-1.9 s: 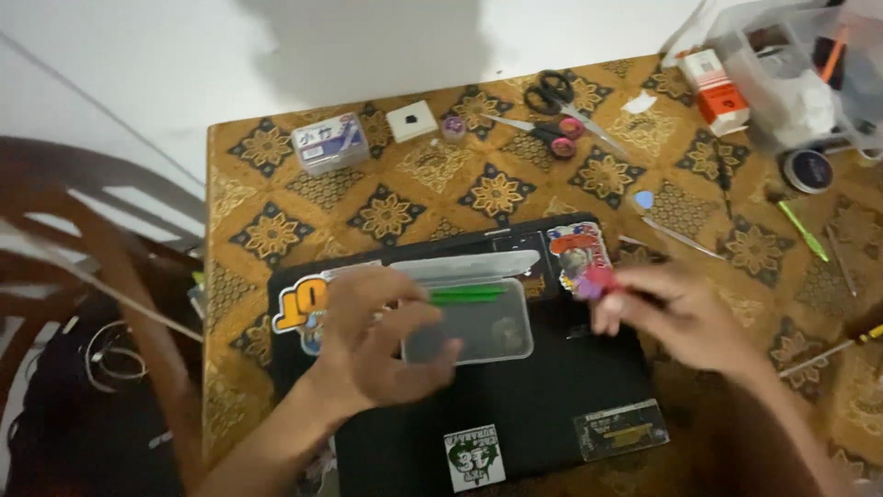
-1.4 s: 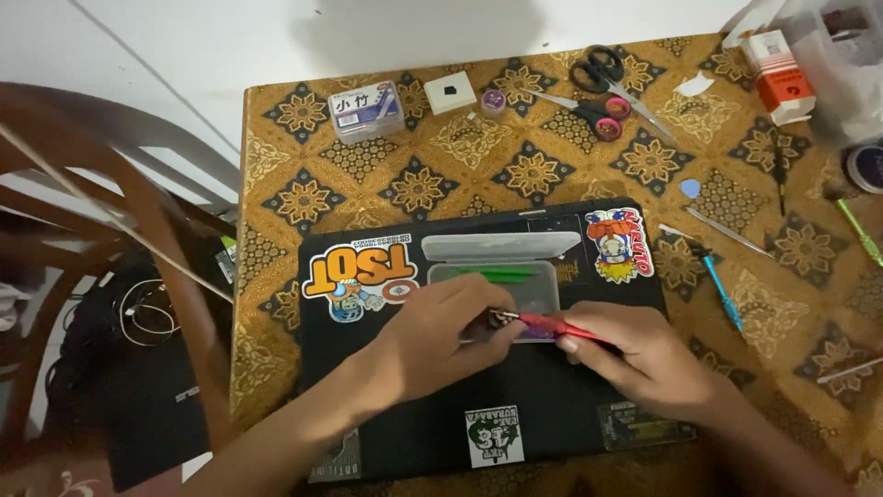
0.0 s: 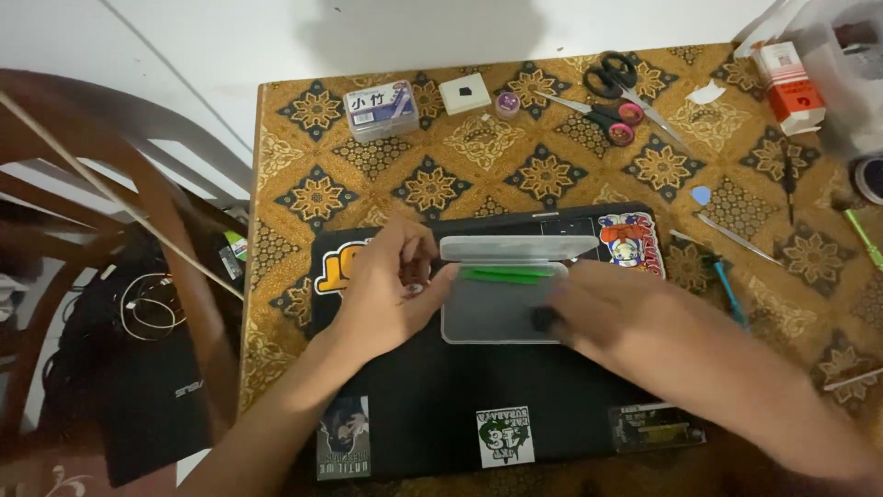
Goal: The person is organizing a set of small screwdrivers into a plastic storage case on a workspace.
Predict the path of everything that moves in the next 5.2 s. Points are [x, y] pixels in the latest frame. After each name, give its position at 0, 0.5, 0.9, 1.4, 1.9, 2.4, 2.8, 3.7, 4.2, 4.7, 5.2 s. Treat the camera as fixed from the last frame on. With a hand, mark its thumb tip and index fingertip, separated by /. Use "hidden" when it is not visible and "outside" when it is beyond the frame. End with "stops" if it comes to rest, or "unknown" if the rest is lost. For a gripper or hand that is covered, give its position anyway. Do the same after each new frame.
red screwdriver: hidden hidden hidden hidden [465, 294] [504, 282] [523, 284] [516, 299] [515, 303] [513, 275] [513, 272]
purple screwdriver: hidden hidden hidden hidden [476, 315] [511, 320] [511, 320] [509, 316] [504, 315] [505, 287] [506, 285]
clear suction cup: [544, 319] hidden hidden hidden hidden [554, 296] [562, 277] [586, 275] [553, 329] [547, 311] [548, 314]
green plastic pry tool: [502, 279] [502, 279] [502, 279] [502, 279] [502, 279] [502, 279] [502, 279] [510, 283] [517, 267] stops
left hand: [456, 267]/[414, 269] [455, 275]/[423, 268] [447, 262]/[424, 266] [440, 259]/[420, 269] [456, 305]/[452, 249] [463, 283]/[450, 250] [499, 333]/[480, 325] [484, 308]/[476, 318] [490, 319]/[479, 315] [482, 298]/[473, 293] [482, 286]/[470, 273]
right hand: [559, 333]/[560, 327] [498, 308]/[491, 295] [495, 295]/[483, 288] [489, 296]/[480, 291] [494, 322]/[480, 289] [563, 305]/[553, 275] [563, 296]/[555, 283] [601, 280]/[603, 274] [569, 335]/[565, 326] [562, 317]/[568, 302] [563, 320]/[562, 313]

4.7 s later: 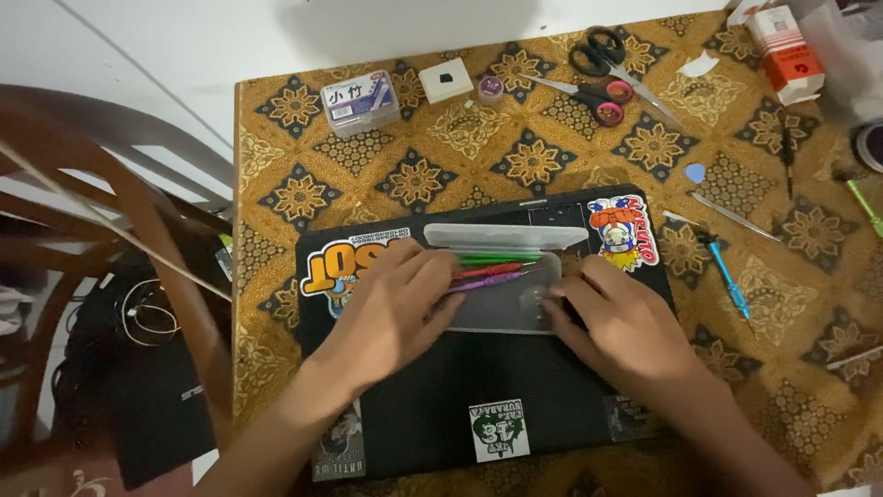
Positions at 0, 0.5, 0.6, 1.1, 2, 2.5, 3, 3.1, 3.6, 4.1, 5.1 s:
small round metal cap: hidden hidden hidden [461, 319] [470, 299] [485, 306] [492, 304] [512, 288] [492, 302] [485, 297] [473, 289]
left hand: [466, 293]/[455, 289] [465, 281]/[450, 269] [465, 284]/[432, 284] [443, 338]/[471, 299] [458, 332]/[478, 268] [484, 314]/[494, 298] [486, 319]/[492, 297] [485, 316]/[486, 298] [483, 304]/[494, 289] [481, 301]/[488, 289] [472, 308]/[481, 277]
right hand: [551, 307]/[556, 292] [550, 312]/[549, 304] [546, 315]/[545, 307] [504, 357]/[496, 318] [488, 320]/[486, 295] [497, 318]/[499, 295] [507, 303]/[503, 310] [517, 297]/[509, 301] [501, 309]/[502, 304] [493, 319]/[490, 299] [512, 308]/[500, 290]

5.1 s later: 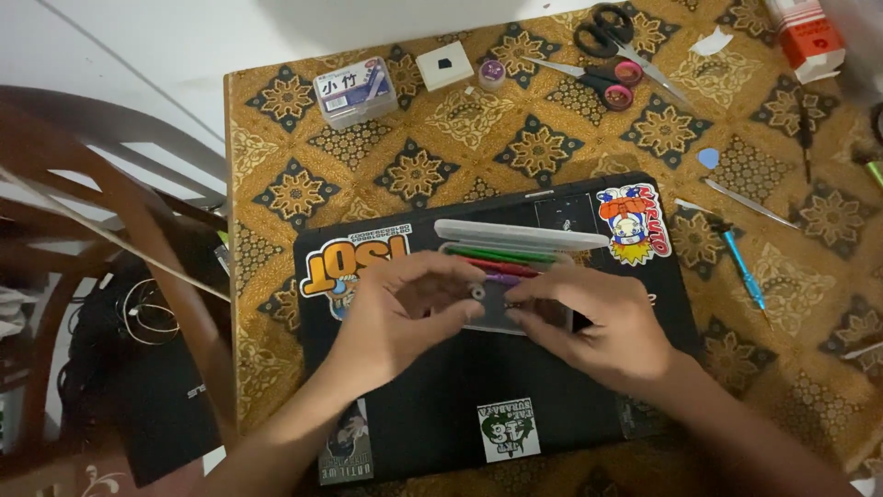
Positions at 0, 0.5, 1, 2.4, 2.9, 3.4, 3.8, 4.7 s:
small round metal cap: [477, 291] [498, 311] [499, 311] hidden hidden hidden hidden [487, 323]
left hand: [476, 312]/[485, 278] [495, 328]/[503, 299] [495, 325]/[503, 290] [477, 288]/[483, 277] [476, 289]/[481, 281] [467, 293]/[469, 257] [464, 291]/[469, 251] [489, 346]/[486, 307]
right hand: [518, 309]/[505, 292] [513, 312]/[504, 280] [513, 320]/[502, 294] [754, 253]/[731, 236] [582, 323]/[566, 316] [578, 331]/[558, 323] [564, 349]/[552, 328] [512, 356]/[493, 330]

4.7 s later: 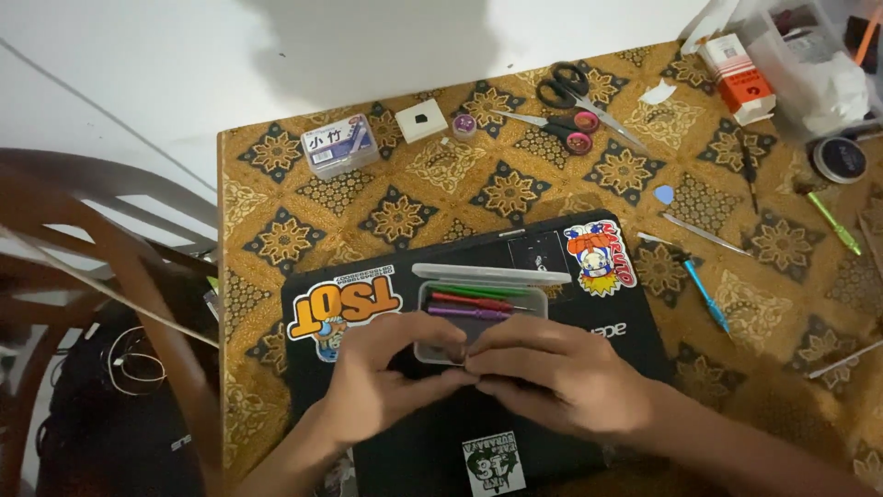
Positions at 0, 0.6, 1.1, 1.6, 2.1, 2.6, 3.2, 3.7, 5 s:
clear plastic case with hinged lid: [483, 309] [483, 309] [483, 309] [478, 321] [480, 319] [484, 311] [489, 321] stops
blue screwdriver: [706, 295] [706, 295] [706, 295] [706, 295] [637, 321] [417, 353] [457, 336] [475, 337] [475, 341]
clear suction cup: [523, 339] [523, 339] [523, 339] [523, 339] [523, 339] [527, 338] [533, 337] [539, 333] [546, 340]
small round metal cap: [464, 355] [601, 111] hidden hidden hidden hidden hidden hidden hidden
left hand: [466, 377]/[462, 339] [447, 342]/[432, 326] [434, 318]/[427, 313] [463, 367]/[451, 297] [462, 362]/[441, 285] [456, 369]/[433, 291] [446, 345]/[425, 332] [459, 353]/[440, 338] [471, 338]/[466, 297]
right hand: [489, 386]/[470, 362] [606, 130]/[600, 123] [572, 120]/[564, 100] [686, 299]/[706, 263] [657, 347]/[647, 323] [440, 366]/[434, 362] [536, 352]/[522, 334] [545, 341]/[543, 329] [546, 349]/[542, 336]

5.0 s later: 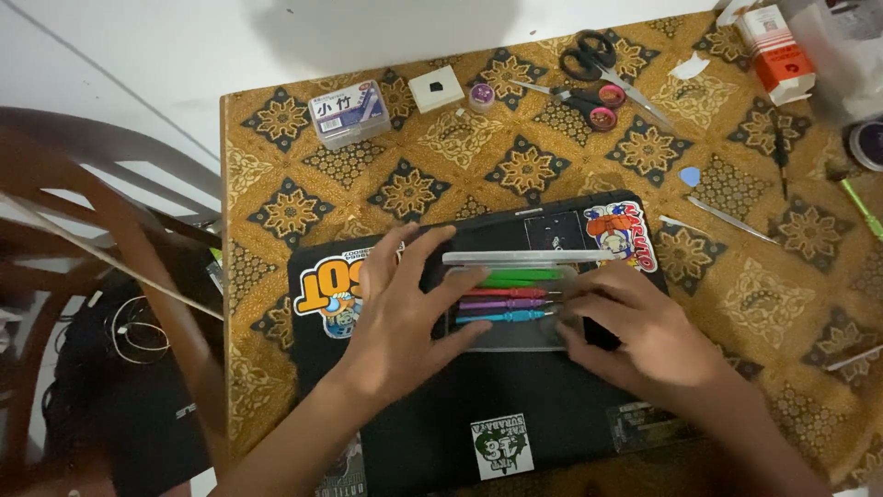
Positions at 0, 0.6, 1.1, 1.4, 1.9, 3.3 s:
red screwdriver: [508, 293] [511, 300] [506, 313] [507, 317] stops
clear suction cup: [560, 324] [588, 331] [557, 290] [551, 293] stops
left hand: [484, 321]/[481, 279] [482, 327]/[483, 290] [481, 322]/[484, 308] [481, 325]/[485, 313] [467, 304]/[472, 292] [436, 284]/[417, 264]
right hand: [561, 335]/[558, 321] [600, 339]/[596, 334] [571, 313]/[569, 288] [563, 304]/[563, 283] [654, 292]/[647, 268] [844, 242]/[848, 228]

